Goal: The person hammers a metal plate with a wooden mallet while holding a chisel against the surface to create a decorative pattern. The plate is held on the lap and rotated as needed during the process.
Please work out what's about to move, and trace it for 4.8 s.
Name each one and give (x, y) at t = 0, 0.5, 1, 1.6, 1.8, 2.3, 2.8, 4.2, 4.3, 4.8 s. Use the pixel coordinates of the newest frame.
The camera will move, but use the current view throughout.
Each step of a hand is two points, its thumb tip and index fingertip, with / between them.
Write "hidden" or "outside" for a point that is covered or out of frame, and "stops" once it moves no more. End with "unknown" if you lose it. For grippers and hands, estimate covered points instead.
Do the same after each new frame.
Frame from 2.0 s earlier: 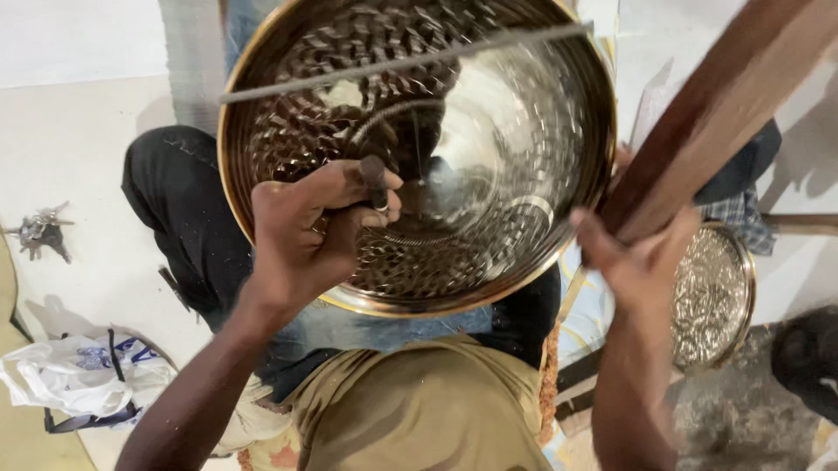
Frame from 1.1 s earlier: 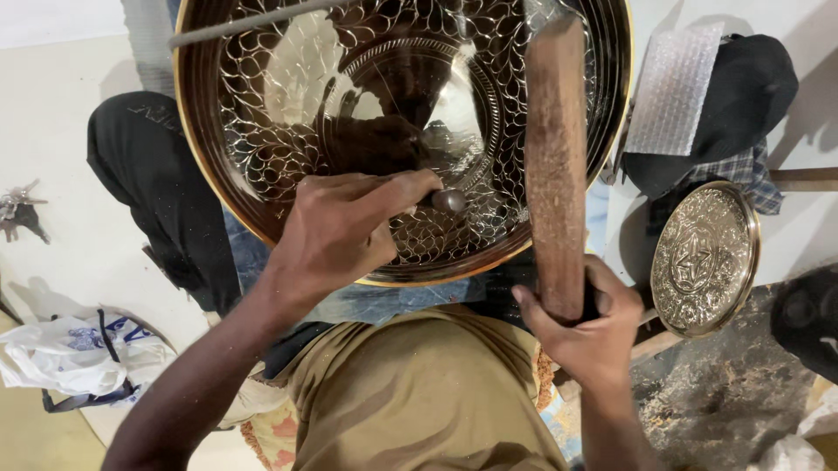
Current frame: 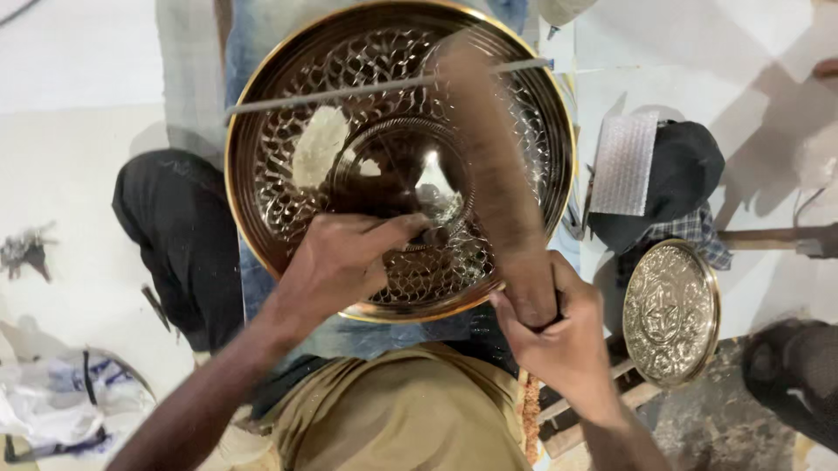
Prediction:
wooden stick mallet: (499, 183) (517, 188) (564, 152) (462, 197) (461, 199) (570, 194) (491, 216) (606, 243) (508, 228) (577, 233)
left hand: (378, 247)/(420, 217) (378, 240)/(425, 211) (375, 248)/(424, 212) (373, 242)/(428, 216) (377, 243)/(432, 213) (379, 238)/(442, 218) (379, 236)/(443, 221) (378, 235)/(447, 221) (380, 226)/(448, 219) (376, 229)/(441, 222)
right hand: (500, 304)/(516, 278) (479, 326)/(494, 291) (519, 291)/(543, 252) (501, 305)/(520, 273) (502, 307)/(519, 282) (506, 303)/(529, 267) (497, 303)/(516, 282) (486, 302)/(516, 278) (491, 314)/(516, 289) (490, 306)/(512, 281)

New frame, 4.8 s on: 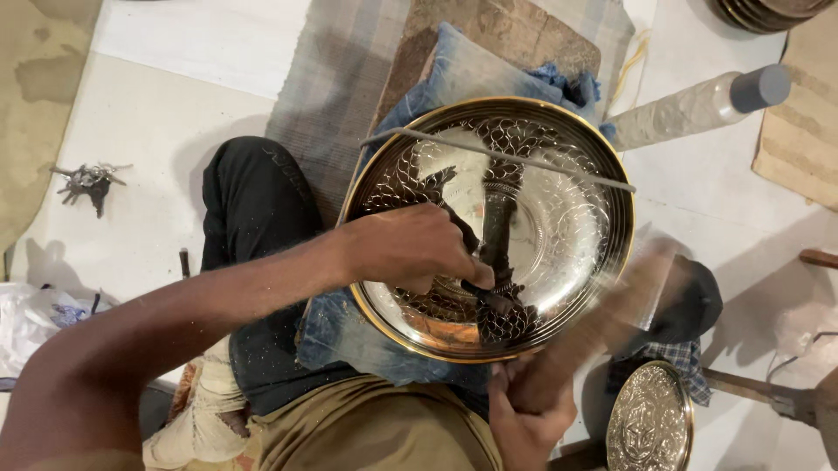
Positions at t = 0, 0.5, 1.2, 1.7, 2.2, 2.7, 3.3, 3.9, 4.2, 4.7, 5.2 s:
large engraved metal plate with gold rim: (488, 229) (488, 229) (488, 229) (488, 229) (488, 229) (488, 229) (488, 229) (488, 229) (488, 229) (482, 232) (459, 224)
wooden stick mallet: (596, 327) (622, 334) (538, 307) (540, 272) (572, 292) (595, 306) (544, 268) (523, 280) (618, 309) (661, 309) (615, 121)
small dark metal chisel: (484, 294) (485, 289) (483, 277) (481, 275) (479, 273) (478, 272) (475, 266) (476, 262) (464, 178) (430, 204) (475, 240)
left hand: (431, 267)/(492, 279) (433, 260)/(486, 273) (434, 256)/(488, 265) (439, 256)/(492, 266) (444, 255)/(488, 267) (444, 249)/(492, 262) (435, 245)/(482, 259) (437, 238)/(485, 259) (432, 196)/(472, 187) (429, 239)/(442, 213) (441, 254)/(470, 250)
right hand: (498, 371)/(525, 353) (498, 357)/(528, 342) (498, 347)/(527, 333) (493, 352)/(525, 322) (486, 345)/(517, 326) (487, 348)/(519, 324) (479, 338)/(510, 321) (485, 332)/(517, 311) (511, 342)/(547, 336) (531, 328)/(575, 312) (582, 218)/(615, 193)

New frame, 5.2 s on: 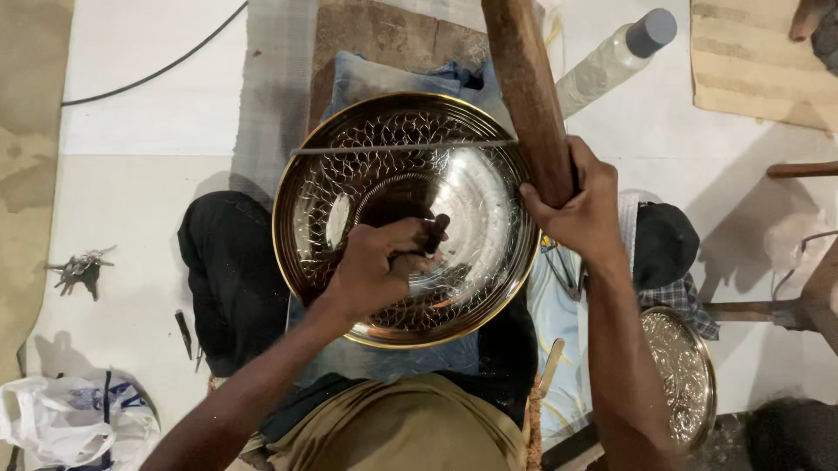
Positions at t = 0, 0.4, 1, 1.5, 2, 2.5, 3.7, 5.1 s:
wooden stick mallet: (528, 94) (557, 263) (471, 212) (455, 195) (509, 182) (510, 214) (462, 252) (562, 246)
small dark metal chisel: (435, 233) (430, 264) (440, 263) (437, 259) (441, 261) (441, 265) (431, 268) (434, 267)
left hand: (407, 253)/(432, 243) (396, 266)/(436, 246) (402, 267)/(434, 250) (398, 269)/(433, 243) (405, 271)/(435, 249) (402, 274)/(440, 249) (397, 276)/(447, 254) (389, 265)/(443, 254)
right hand: (527, 188)/(548, 157) (515, 333)/(537, 316) (525, 314)/(532, 279) (512, 308)/(521, 274) (504, 294)/(520, 259) (504, 305)/(527, 272) (503, 326)/(520, 298) (490, 319)/(509, 298)

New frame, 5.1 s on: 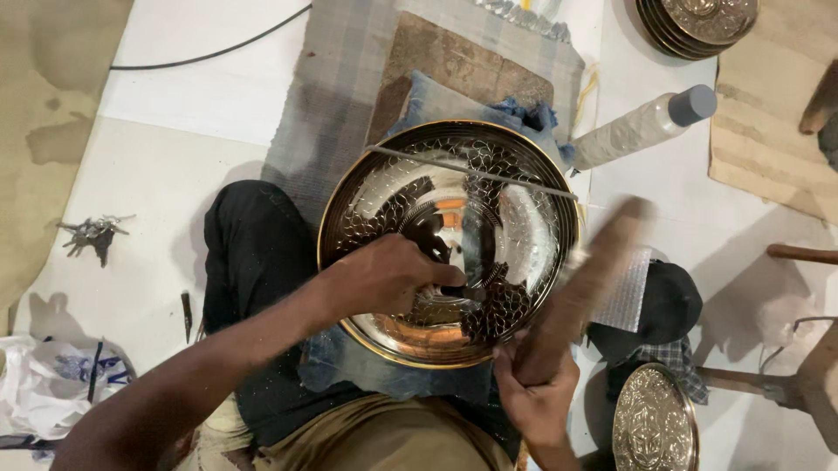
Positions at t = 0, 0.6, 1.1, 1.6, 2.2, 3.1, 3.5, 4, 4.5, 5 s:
wooden stick mallet: (583, 290) (567, 298) (498, 294) (513, 286) (528, 289) (490, 277) (569, 304) (536, 282) (555, 289) (535, 289)
small dark metal chisel: (456, 290) (458, 293) (455, 291) (454, 286) (454, 279) (446, 272) (449, 277) (443, 257) (431, 290) (438, 308)
left hand: (411, 281)/(466, 279) (404, 281)/(462, 283) (403, 280)/(462, 283) (405, 278)/(469, 278) (414, 275)/(463, 272) (400, 268)/(462, 268) (407, 273)/(452, 269) (399, 257)/(446, 242) (437, 323)/(439, 286) (441, 337)/(449, 313)
right hand: (501, 351)/(522, 332) (497, 361)/(518, 333) (491, 359)/(512, 339) (485, 356)/(508, 329) (494, 349)/(516, 327) (486, 351)/(508, 323) (487, 348)/(510, 330) (490, 352)/(507, 335) (489, 363)/(504, 348) (524, 353)/(543, 313)

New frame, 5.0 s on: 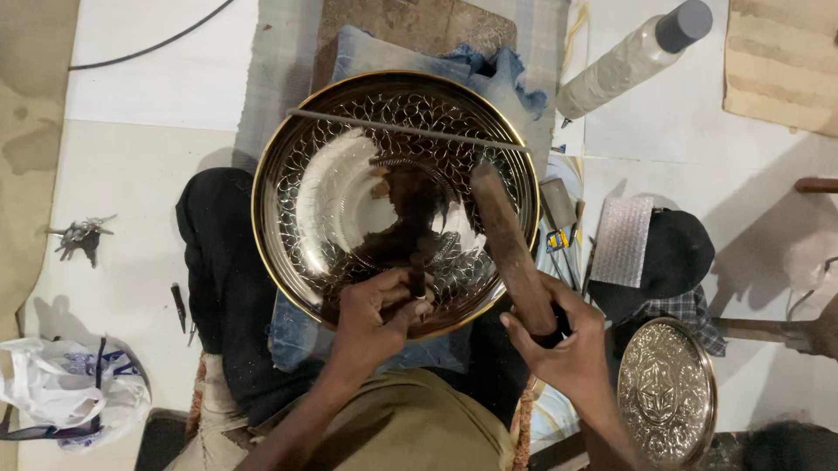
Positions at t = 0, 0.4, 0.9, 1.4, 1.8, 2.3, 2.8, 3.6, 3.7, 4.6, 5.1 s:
wooden stick mallet: (515, 251) (496, 269) (515, 258) (518, 253) (513, 277) (525, 269) (538, 255) (515, 279) (536, 259) (480, 283) (490, 286)
small dark metal chisel: (418, 280) (421, 295) (422, 293) (424, 295) (425, 294) (424, 295) (423, 294) (425, 296) (425, 296) (419, 300) (426, 298)
left hand: (422, 309)/(429, 283) (406, 312)/(425, 296) (402, 315)/(432, 291) (404, 316)/(425, 288) (398, 317)/(417, 284) (407, 315)/(423, 286) (404, 317)/(418, 292) stops
right hand: (507, 318)/(525, 275) (548, 329)/(531, 259) (581, 322)/(543, 248) (585, 328)/(541, 248) (579, 332)/(537, 258) (580, 331)/(544, 259) (575, 329)/(543, 253) (567, 335)/(536, 264) (561, 325)/(540, 255) (548, 333)/(525, 260) (543, 336)/(517, 264)

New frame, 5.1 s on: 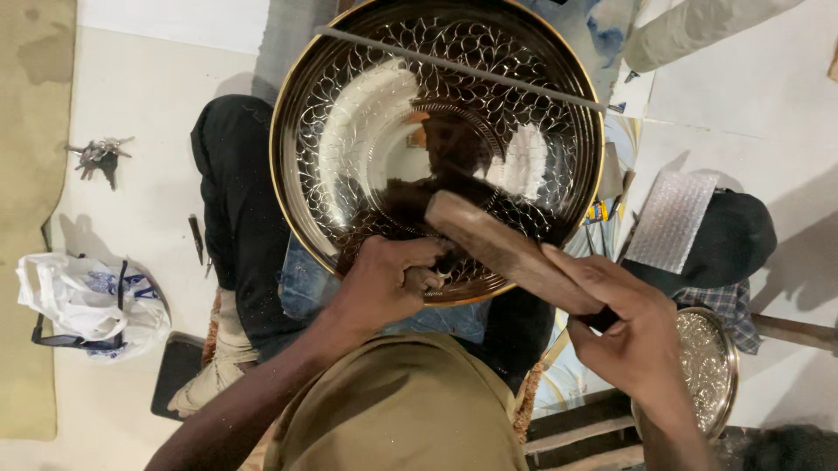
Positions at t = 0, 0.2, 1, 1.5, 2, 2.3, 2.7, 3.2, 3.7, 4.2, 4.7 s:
wooden stick mallet: (517, 256) (522, 258) (515, 261) (519, 257) (569, 237) (516, 271) (507, 272) (550, 260) (497, 282) (514, 274) (545, 260)
small dark metal chisel: (446, 260) (449, 262) (444, 266) (447, 266) (448, 263) (446, 268) (438, 272) (443, 266) (430, 275) (437, 270) (437, 275)
left hand: (417, 278)/(442, 249) (413, 281)/(448, 253) (404, 278)/(444, 251) (401, 280)/(435, 256) (399, 281)/(435, 253) (393, 285)/(434, 256) (388, 283)/(434, 257) (388, 278)/(432, 256) (381, 286)/(420, 266) (381, 278)/(430, 258) (372, 285)/(421, 267)
right hand: (568, 316)/(552, 237) (566, 314)/(556, 239) (581, 331)/(582, 270) (567, 326)/(559, 254) (571, 336)/(569, 273) (569, 339)/(564, 282) (571, 334)/(561, 290) (567, 359)/(566, 300) (561, 358)/(563, 294) (544, 352)/(552, 292) (546, 334)/(567, 281)

